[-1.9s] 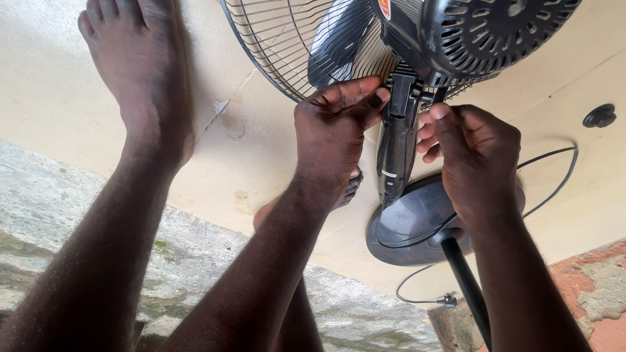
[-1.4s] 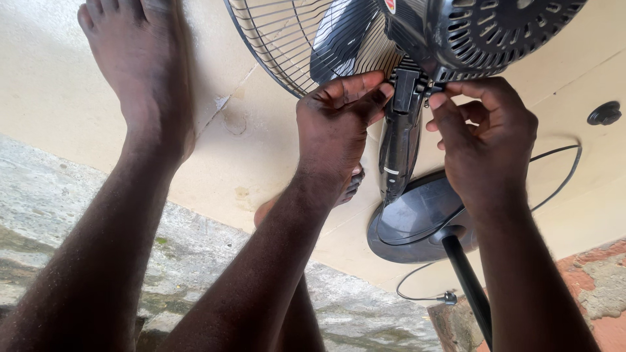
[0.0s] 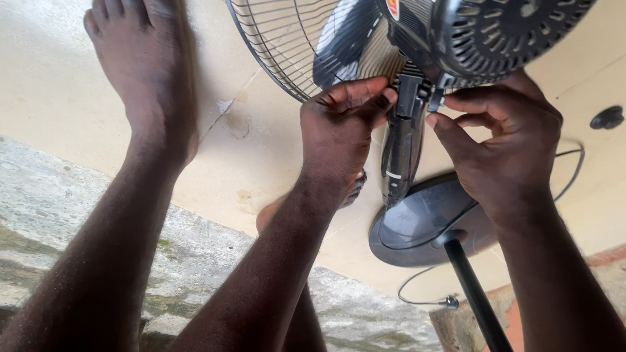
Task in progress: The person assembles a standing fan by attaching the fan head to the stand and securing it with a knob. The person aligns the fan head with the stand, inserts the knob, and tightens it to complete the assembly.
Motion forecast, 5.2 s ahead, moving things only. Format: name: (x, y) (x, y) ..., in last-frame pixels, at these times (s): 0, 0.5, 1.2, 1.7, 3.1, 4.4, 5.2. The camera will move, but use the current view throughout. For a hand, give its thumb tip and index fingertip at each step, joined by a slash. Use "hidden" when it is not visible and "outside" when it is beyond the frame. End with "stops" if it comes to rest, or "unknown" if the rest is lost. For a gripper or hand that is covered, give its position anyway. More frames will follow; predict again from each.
black fan head with wire cage and neck: (430, 34) (438, 33) (434, 34) (432, 34) (427, 29) (402, 23) (426, 17)
left hand: (389, 96)/(387, 85) (394, 96)/(391, 85) (391, 97)/(389, 85) (392, 95)/(389, 85) (387, 96)/(387, 83) (386, 141)/(387, 132) (384, 122)/(387, 108)
right hand: (433, 111)/(448, 100) (459, 88)/(463, 79) (435, 109)/(449, 93) (461, 85)/(456, 86) (394, 112)/(444, 105) (440, 131)/(459, 106) (439, 134)/(463, 114)

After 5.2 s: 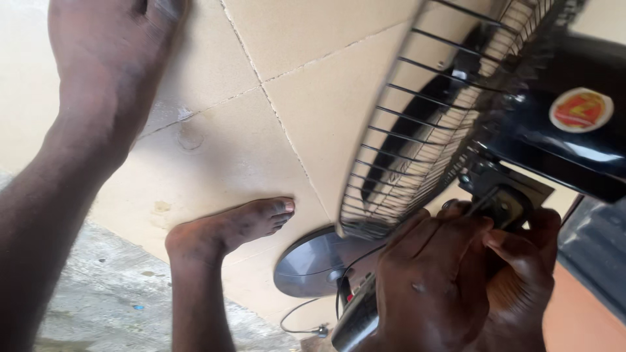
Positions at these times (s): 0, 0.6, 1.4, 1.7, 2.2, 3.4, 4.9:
black fan head with wire cage and neck: (528, 112) (484, 103) (534, 83) (540, 84) (535, 92) (544, 47) (567, 68)
small black tightening knob with bolt: hidden (509, 205) (523, 193) (523, 186) (524, 184) hidden hidden
left hand: (475, 235)/(484, 218) (448, 212)/(458, 200) (421, 174)/(416, 166) (397, 219)/(365, 201) (392, 168)/(384, 161) outside (517, 186)/(496, 153)
right hand: (484, 234)/(505, 213) (461, 223)/(522, 218) (448, 201)/(537, 200) (453, 191)/(539, 197) (455, 185)/(537, 200) (439, 185)/(536, 181) (509, 194)/(514, 181)

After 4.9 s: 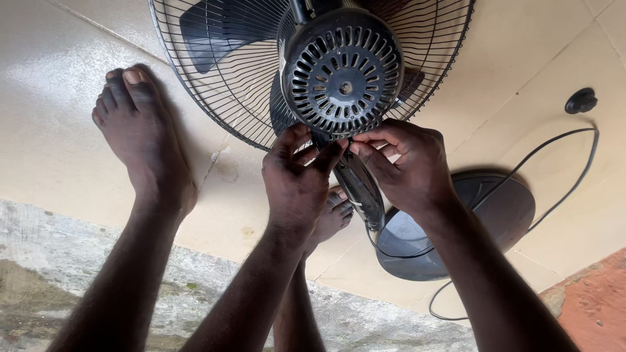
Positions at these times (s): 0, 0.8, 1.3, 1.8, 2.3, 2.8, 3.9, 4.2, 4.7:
black fan head with wire cage and neck: (333, 59) (336, 56) (338, 59) (339, 59) (342, 64) (344, 69) (375, 70) (366, 79) (333, 86)
left hand: (342, 142)/(326, 126) (326, 137)/(320, 119) (325, 136)/(318, 117) (324, 138)/(317, 121) stops
right hand: (358, 146)/(358, 136) (356, 140)/(355, 142) (359, 140)/(358, 137) (355, 142)/(353, 138) (358, 152)/(357, 141) (367, 146)/(366, 136) (430, 141)/(412, 138) (443, 156)/(430, 144) (438, 144)/(413, 137)

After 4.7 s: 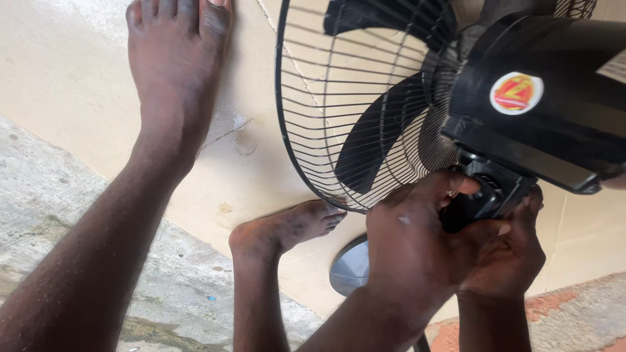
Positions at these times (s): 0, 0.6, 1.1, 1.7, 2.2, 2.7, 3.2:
black fan head with wire cage and neck: (484, 98) (474, 87) (481, 68) (476, 68) (473, 70) (468, 65) (480, 74)
small black tightening knob with bolt: hidden hidden (462, 162) (445, 157) (445, 157) (445, 157) (448, 169)
left hand: (207, 11)/(208, 3) outside outside outside outside outside outside
right hand: (533, 199)/(507, 181) (502, 185)/(482, 157) (483, 170)/(453, 142) (368, 195)/(389, 173) (378, 189)/(388, 185) (395, 180)/(388, 157) (473, 179)/(475, 170)

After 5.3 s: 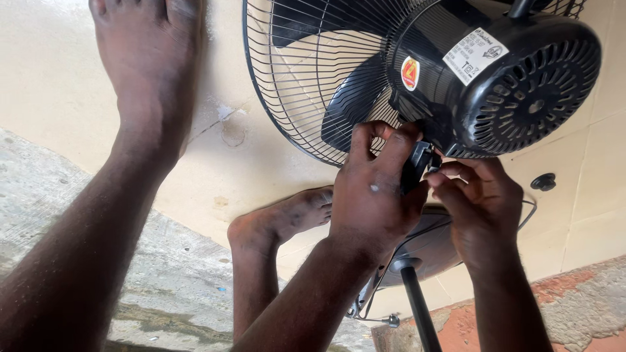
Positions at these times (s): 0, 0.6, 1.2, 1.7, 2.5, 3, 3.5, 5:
black fan head with wire cage and neck: hidden (433, 78) (429, 77) (429, 74) (425, 75) (424, 75) (424, 75) (408, 86)
right hand: (450, 174)/(448, 157) (461, 167)/(451, 168) (470, 156)/(462, 145) (457, 166)/(458, 151) (440, 161)/(440, 150) (441, 166)/(445, 156) (453, 155)/(450, 149) (379, 194)/(428, 163)

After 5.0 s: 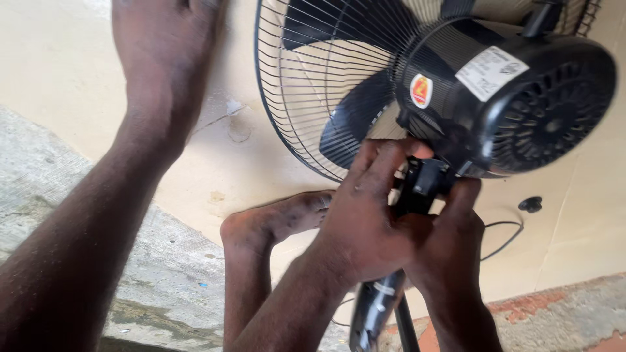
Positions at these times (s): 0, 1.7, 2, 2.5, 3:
black fan head with wire cage and neck: (442, 93) (475, 71) (477, 70) (484, 73) (572, 40)
small black tightening knob with bolt: (448, 180) (491, 170) (492, 169) (507, 163) hidden
right hand: (394, 201)/(448, 173) (426, 204)/(474, 177) (422, 198)/(472, 171) (434, 193)/(484, 169) (508, 191)/(523, 164)

